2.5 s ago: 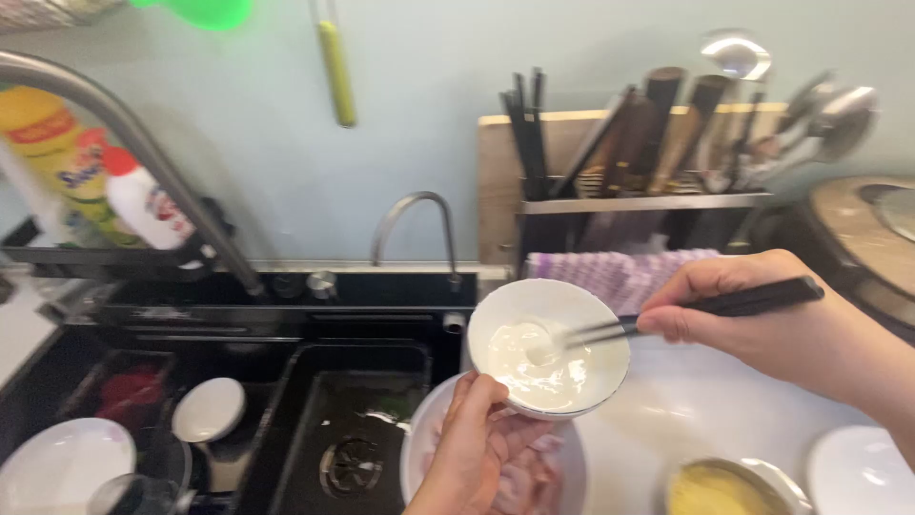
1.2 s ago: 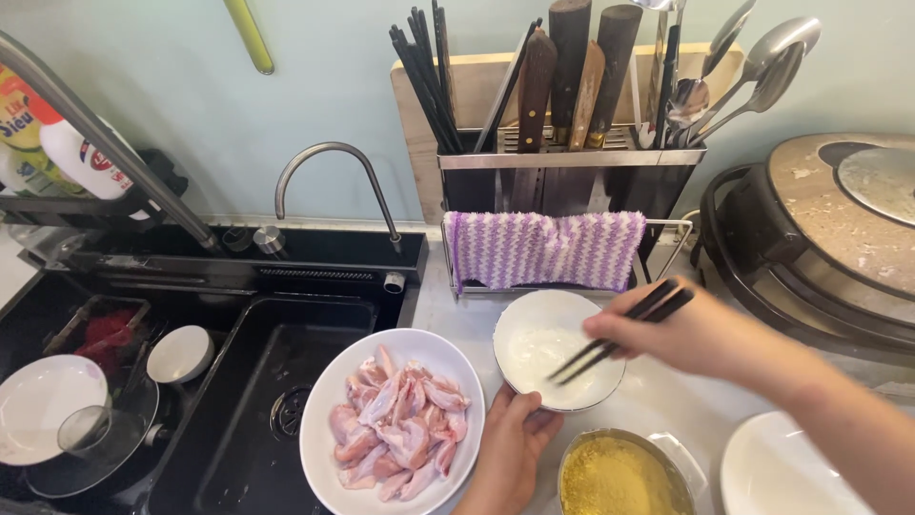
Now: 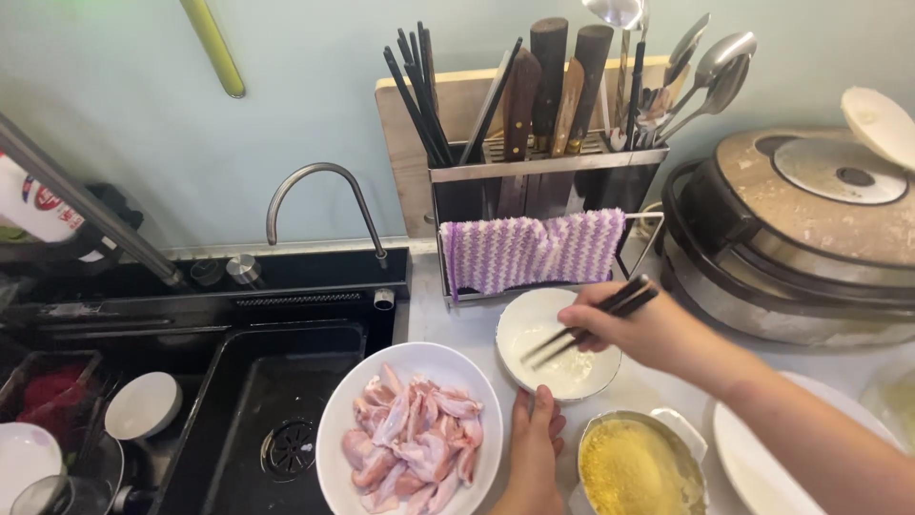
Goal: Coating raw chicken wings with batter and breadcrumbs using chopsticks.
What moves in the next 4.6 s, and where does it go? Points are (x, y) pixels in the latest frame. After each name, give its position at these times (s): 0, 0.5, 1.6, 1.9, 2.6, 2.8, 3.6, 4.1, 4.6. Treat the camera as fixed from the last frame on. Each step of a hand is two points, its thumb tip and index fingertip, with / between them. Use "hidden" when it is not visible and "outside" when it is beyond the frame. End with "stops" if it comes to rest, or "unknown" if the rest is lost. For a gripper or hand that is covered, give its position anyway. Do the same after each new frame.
pair of black chopsticks: (590, 323) (616, 295) (635, 322) (645, 302) (621, 309) (628, 315) (602, 330) (620, 298) (615, 319)
right hand: (566, 315)/(572, 330) (588, 299)/(591, 307) (623, 303)/(622, 320) (625, 293)/(622, 305) (603, 317)/(600, 319) (600, 313)/(602, 321) (581, 332)/(586, 340) (588, 315)/(597, 314) (584, 323)/(594, 330)

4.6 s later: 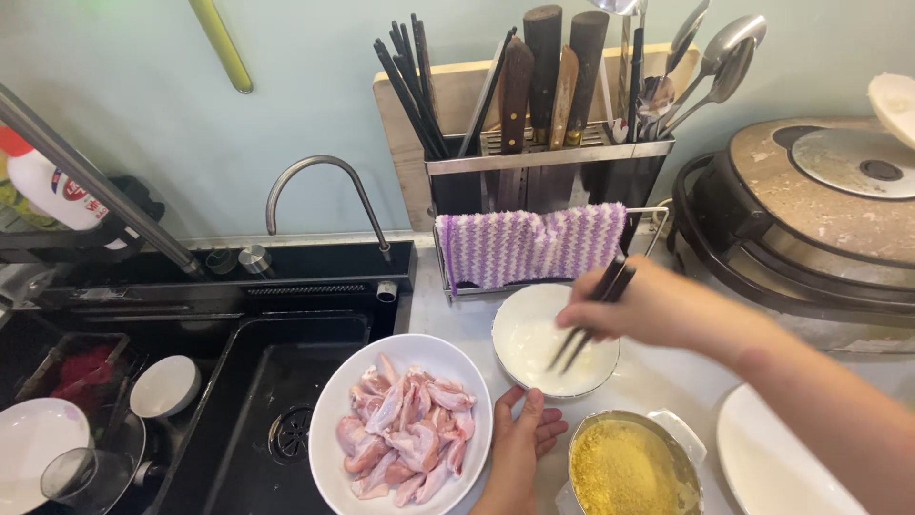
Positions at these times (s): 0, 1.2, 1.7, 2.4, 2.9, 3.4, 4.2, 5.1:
pair of black chopsticks: (592, 315) (585, 319) (617, 308) (644, 307) (668, 300) (684, 305) (523, 398) (647, 350)
metal pot of yellow breadcrumbs: (635, 466) (635, 466) (635, 466) (594, 465) stops
chicken wing piece: hidden hidden hidden hidden hidden hidden (431, 396) (552, 354)
left hand: (533, 390)/(526, 390) (324, 427)/(334, 422) (527, 473)/(518, 436) (526, 461)/(545, 468) (526, 461)/(553, 466) (529, 460)/(556, 468) (529, 461)/(556, 466) (527, 464)/(553, 474)
right hand: (560, 317)/(571, 325) (564, 319)/(573, 326) (577, 306)/(583, 314) (610, 296)/(615, 312) (648, 274)/(647, 299) (649, 279)/(657, 306) (497, 410)/(496, 405) (649, 318)/(632, 338)

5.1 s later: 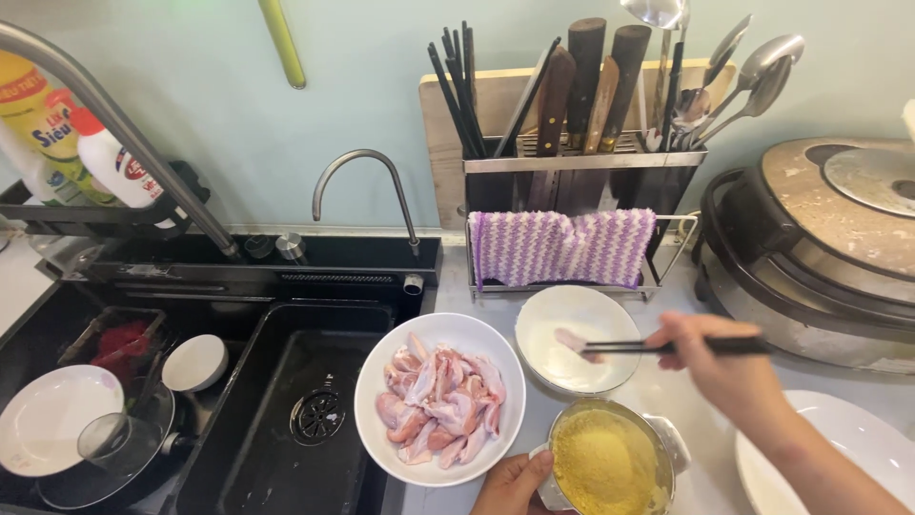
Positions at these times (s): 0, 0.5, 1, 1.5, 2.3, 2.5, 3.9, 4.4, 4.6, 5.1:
pair of black chopsticks: (672, 346) (691, 357) (687, 342) (643, 325) (760, 331) (764, 333) (779, 337) (781, 338) (782, 330) (812, 338)
chicken wing piece: (578, 345) (590, 345) (567, 342) (559, 340) (616, 306) (612, 301) (631, 310) (639, 310) (631, 299) (640, 294)
left hand: (546, 453)/(570, 466) (544, 452)/(571, 463) (545, 452)/(569, 464) (546, 453)/(571, 465) (548, 452)/(568, 457) (549, 456)/(565, 459) (556, 446)/(561, 445) (552, 449)/(559, 452) stops
right hand: (675, 315)/(658, 335) (674, 345)/(668, 345) (720, 304)/(683, 334) (638, 296)/(628, 321) (825, 306)/(765, 328) (836, 311)/(773, 328) (852, 310)/(785, 331) (854, 311)/(784, 330) (861, 309)/(790, 326) (909, 317)/(829, 337)

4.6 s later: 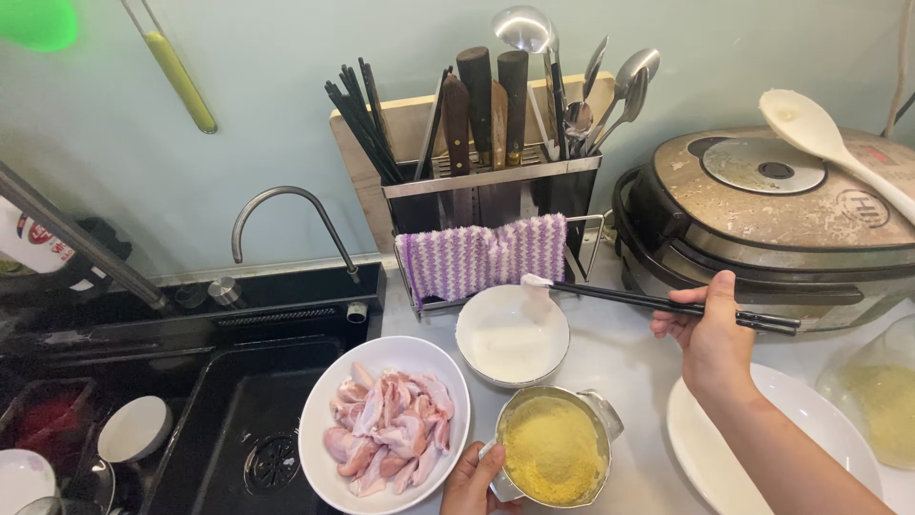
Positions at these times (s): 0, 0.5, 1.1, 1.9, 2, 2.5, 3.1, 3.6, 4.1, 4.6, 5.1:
pair of black chopsticks: (672, 305) (693, 308) (651, 418) (504, 283) (505, 278) (497, 270) stops
chicken wing piece: (536, 296) (538, 291) (536, 424) (506, 412) (506, 412) (506, 412) (506, 412) (506, 412) (506, 412) (496, 417) (502, 422)
right hand: (729, 277)/(681, 300) (761, 278)/(708, 305) (649, 405)/(643, 417) (485, 278)/(508, 290) (489, 281)/(512, 290) (540, 456)/(552, 459) (532, 478)/(534, 464) (529, 492)/(529, 480) (527, 475)/(530, 455) (534, 449)/(515, 412) (538, 452)/(517, 402)

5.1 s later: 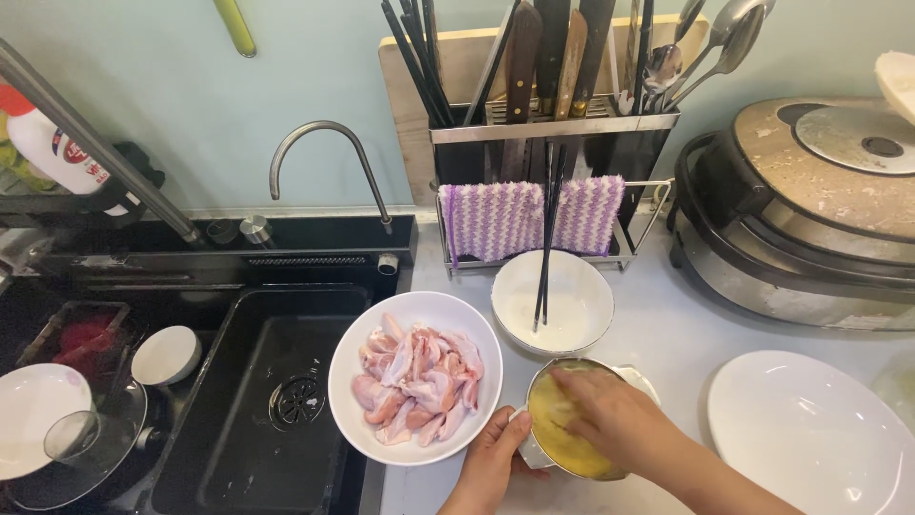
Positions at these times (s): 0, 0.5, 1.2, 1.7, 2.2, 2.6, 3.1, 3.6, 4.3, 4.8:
right hand: (576, 430)/(557, 377) (571, 442)/(554, 384) (566, 444)/(550, 390) (566, 416)/(554, 383) (559, 429)/(552, 379) stops

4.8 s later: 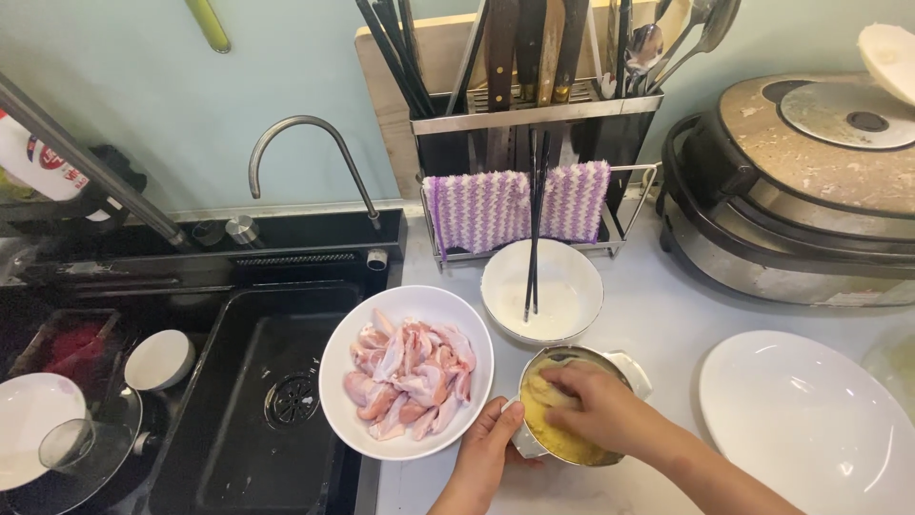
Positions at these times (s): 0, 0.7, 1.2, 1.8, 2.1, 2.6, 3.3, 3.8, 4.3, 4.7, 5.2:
pair of black chopsticks: (535, 223) (535, 223) (535, 223) (535, 223) (535, 223) (535, 223) (556, 229) (627, 259) (651, 259) (668, 260) (618, 297)
chicken wing piece: (549, 395) (562, 405) (571, 396) (748, 363) (730, 399) stops
chicken wing piece: hidden hidden hidden hidden hidden hidden hidden (417, 339) (436, 293) (526, 301) (524, 291)
left hand: (516, 405)/(532, 417) (518, 407)/(535, 416) (519, 406)/(533, 421) (512, 408)/(529, 411) (514, 408)/(530, 411) (513, 406)/(533, 419) (397, 356)/(392, 353) (416, 337)/(409, 337) (435, 284)/(426, 288) (503, 293)/(496, 277) (541, 438)/(531, 427)
right hand: (549, 414)/(541, 377) (555, 407)/(541, 381) (564, 383)/(547, 370) (738, 348)/(723, 336) (769, 372)/(768, 361) (578, 407)/(566, 385) (542, 235)/(553, 245) (591, 240)/(596, 277) (613, 233)/(612, 275) (624, 262)/(627, 268) (581, 301)/(583, 297)

